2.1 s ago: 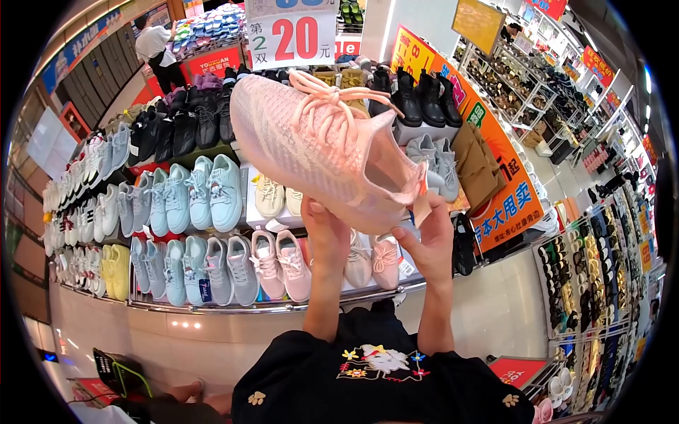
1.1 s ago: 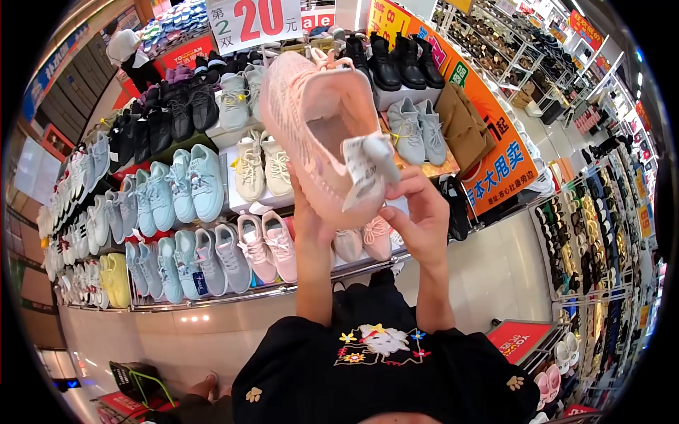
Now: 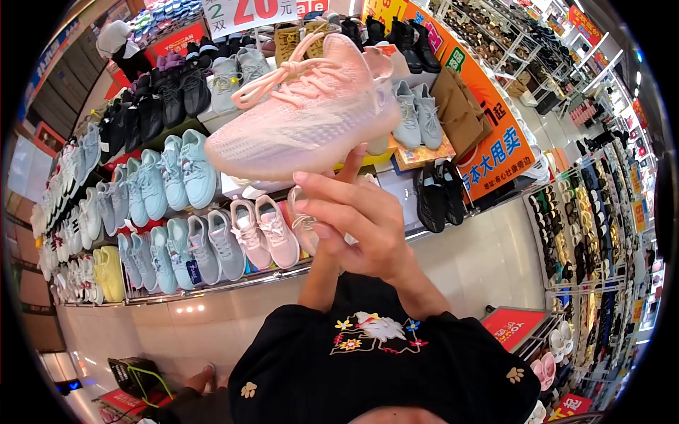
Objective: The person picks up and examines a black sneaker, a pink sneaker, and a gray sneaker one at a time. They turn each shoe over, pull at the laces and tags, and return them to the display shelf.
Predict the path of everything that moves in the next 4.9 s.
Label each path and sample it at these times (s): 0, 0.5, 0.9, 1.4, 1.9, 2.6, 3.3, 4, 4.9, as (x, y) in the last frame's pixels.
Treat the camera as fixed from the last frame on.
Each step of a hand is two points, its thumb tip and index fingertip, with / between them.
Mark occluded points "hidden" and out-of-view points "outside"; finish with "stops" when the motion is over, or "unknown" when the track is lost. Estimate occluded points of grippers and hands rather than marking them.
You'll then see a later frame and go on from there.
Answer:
pink knit sneaker: (306, 119) (312, 115) (315, 118) (318, 119) (303, 117) (328, 108) (300, 123) (329, 135) (323, 129)
left hand: (355, 142)/(337, 121) (365, 162)/(352, 143) (367, 162)/(357, 145) (364, 160)/(357, 146) (343, 150)/(309, 127) (284, 137)/(316, 113) (303, 142)/(352, 113) (311, 147)/(377, 132) (329, 149)/(343, 118)
right hand: (318, 221)/(306, 206) (331, 208)/(322, 195) (340, 208)/(331, 198) (356, 196)/(346, 187) (400, 154)/(392, 144) (381, 177)/(370, 172) (364, 181)/(355, 153) (397, 135)/(408, 115) (377, 154)/(380, 138)

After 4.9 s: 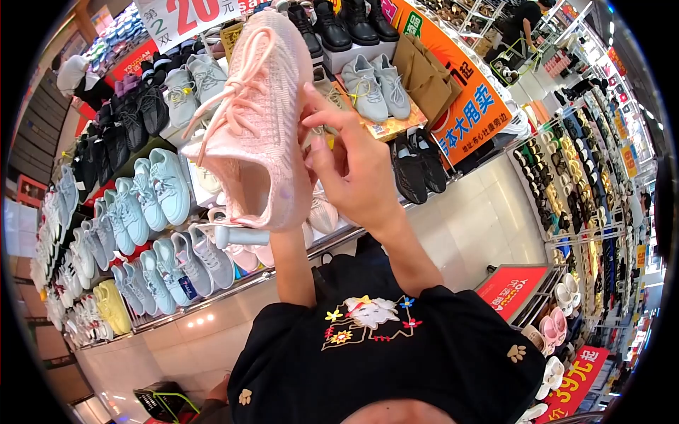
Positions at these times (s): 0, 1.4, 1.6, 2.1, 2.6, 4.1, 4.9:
pink knit sneaker: (260, 127) (248, 127) (238, 115) (245, 133) (263, 125) (266, 121) (266, 121)
left hand: (266, 148)/(283, 109) (238, 140)/(242, 108) (213, 156)/(235, 112) (304, 131)/(290, 124) (320, 133)/(307, 121) (309, 139)/(302, 123) (292, 132)/(266, 120)
right hand: (318, 142)/(317, 125) (318, 162)/(317, 137) (326, 150)/(326, 124) (337, 139)/(340, 110) (345, 128)/(356, 95) (307, 185)/(313, 132) (319, 205)/(308, 154)

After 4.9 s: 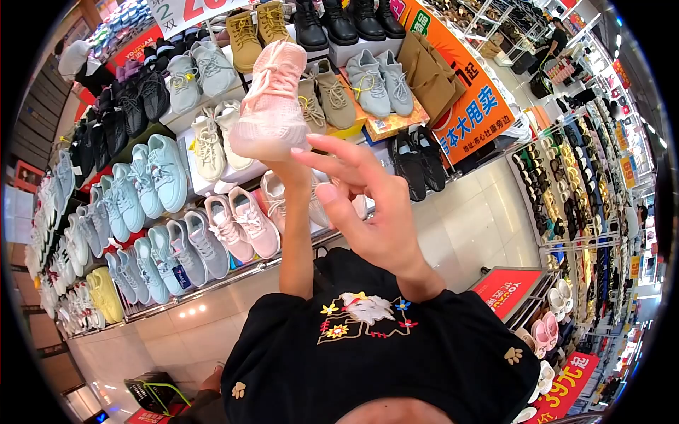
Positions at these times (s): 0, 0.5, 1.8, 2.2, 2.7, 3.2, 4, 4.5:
pink knit sneaker: (272, 108) (274, 106) (275, 112) (275, 111) (245, 106) (259, 112) (260, 113) (264, 107)
left hand: (297, 121)/(271, 107) (296, 120)/(259, 111) (305, 117)/(238, 118) (301, 122)/(244, 113) (226, 135)/(254, 104) (229, 145)/(289, 89) (225, 139)/(272, 100) (233, 135)/(282, 80)
right hand: (325, 194)/(317, 141) (317, 186)/(301, 167) (336, 185)/(327, 153) (321, 181)/(312, 159) (349, 156)/(341, 140) (301, 188)/(317, 131) (299, 199)/(311, 146) (310, 190)/(322, 139)

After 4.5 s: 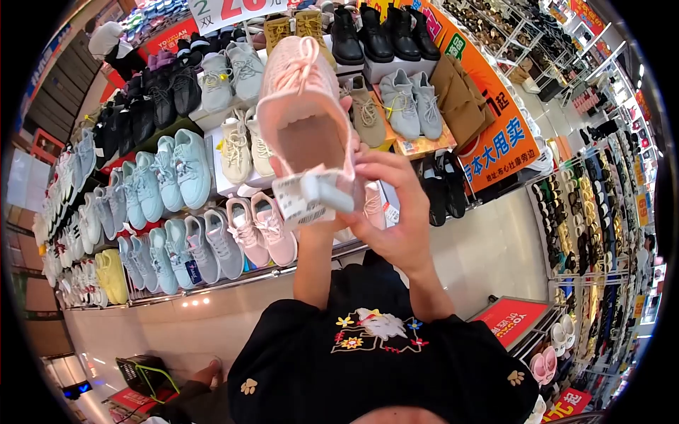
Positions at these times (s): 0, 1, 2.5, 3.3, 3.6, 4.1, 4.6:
pink knit sneaker: (304, 127) (319, 137) (342, 160) (349, 177) (330, 183) (318, 186) (311, 188)
left hand: (270, 150)/(322, 100) (277, 147)/(314, 105) (268, 184)/(337, 130) (305, 174)/(365, 146) (305, 171)/(360, 150) (282, 197)/(365, 152) (263, 187)/(352, 139)
right hand: (342, 215)/(361, 169) (354, 203)/(364, 178) (362, 248)/(385, 230) (361, 276)/(382, 237) (344, 291)/(362, 264) (336, 299)/(353, 280) (386, 286)/(398, 273)

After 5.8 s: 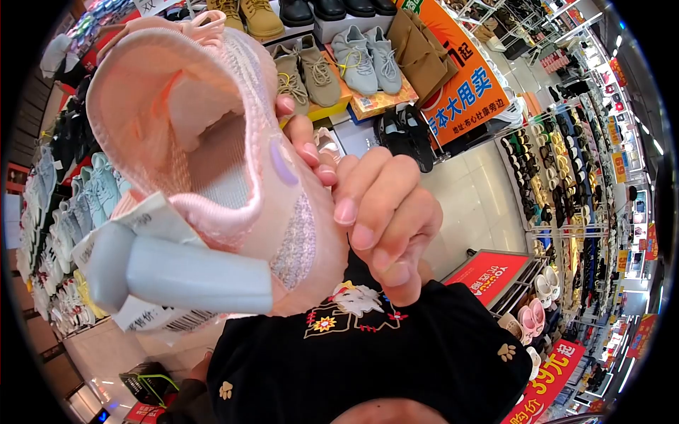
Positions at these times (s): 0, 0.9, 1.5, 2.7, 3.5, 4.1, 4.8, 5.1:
pink knit sneaker: (217, 164) (228, 164) (243, 156) (267, 138) (340, 202) (364, 159) (354, 151) (353, 151)
left hand: (188, 186)/(255, 118) (213, 160)/(290, 92) (188, 197)/(267, 109) (263, 190)/(266, 139) (325, 206)/(321, 176) (333, 226)/(325, 210) (362, 242)/(352, 229) (346, 257)/(334, 244)
right hand: (389, 287)/(380, 261) (389, 246)/(374, 224) (330, 226)/(333, 214) (348, 143)/(341, 141) (358, 175)/(357, 180) (365, 151)/(368, 146) (367, 151)/(365, 139) (343, 207)/(339, 199)

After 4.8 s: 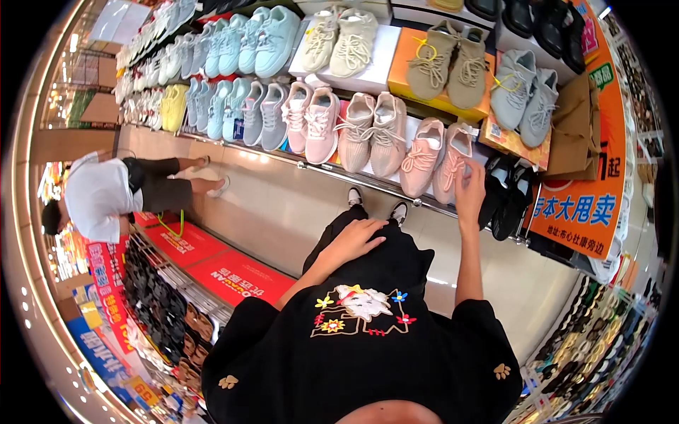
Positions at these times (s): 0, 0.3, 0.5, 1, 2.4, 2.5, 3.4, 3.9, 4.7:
gray sneaker with white sole: (274, 118) (274, 118) (274, 118) (274, 118) (274, 115) (272, 113) (248, 114) (214, 99) (207, 106)
left hand: (383, 240)/(386, 223) (360, 238)/(362, 221) (335, 237)/(338, 220) (244, 218)/(244, 208) (219, 157)/(219, 148) (220, 149)/(221, 140) (213, 105)/(220, 99) (187, 99)/(206, 87) (194, 119)/(190, 88)
right hand: (457, 174)/(464, 162) (398, 200)/(400, 191) (348, 184)/(349, 174) (306, 128)/(332, 112) (264, 117)/(289, 107) (263, 113)/(286, 105) (257, 110)/(241, 110) (209, 111)/(230, 97) (210, 120)/(220, 93)

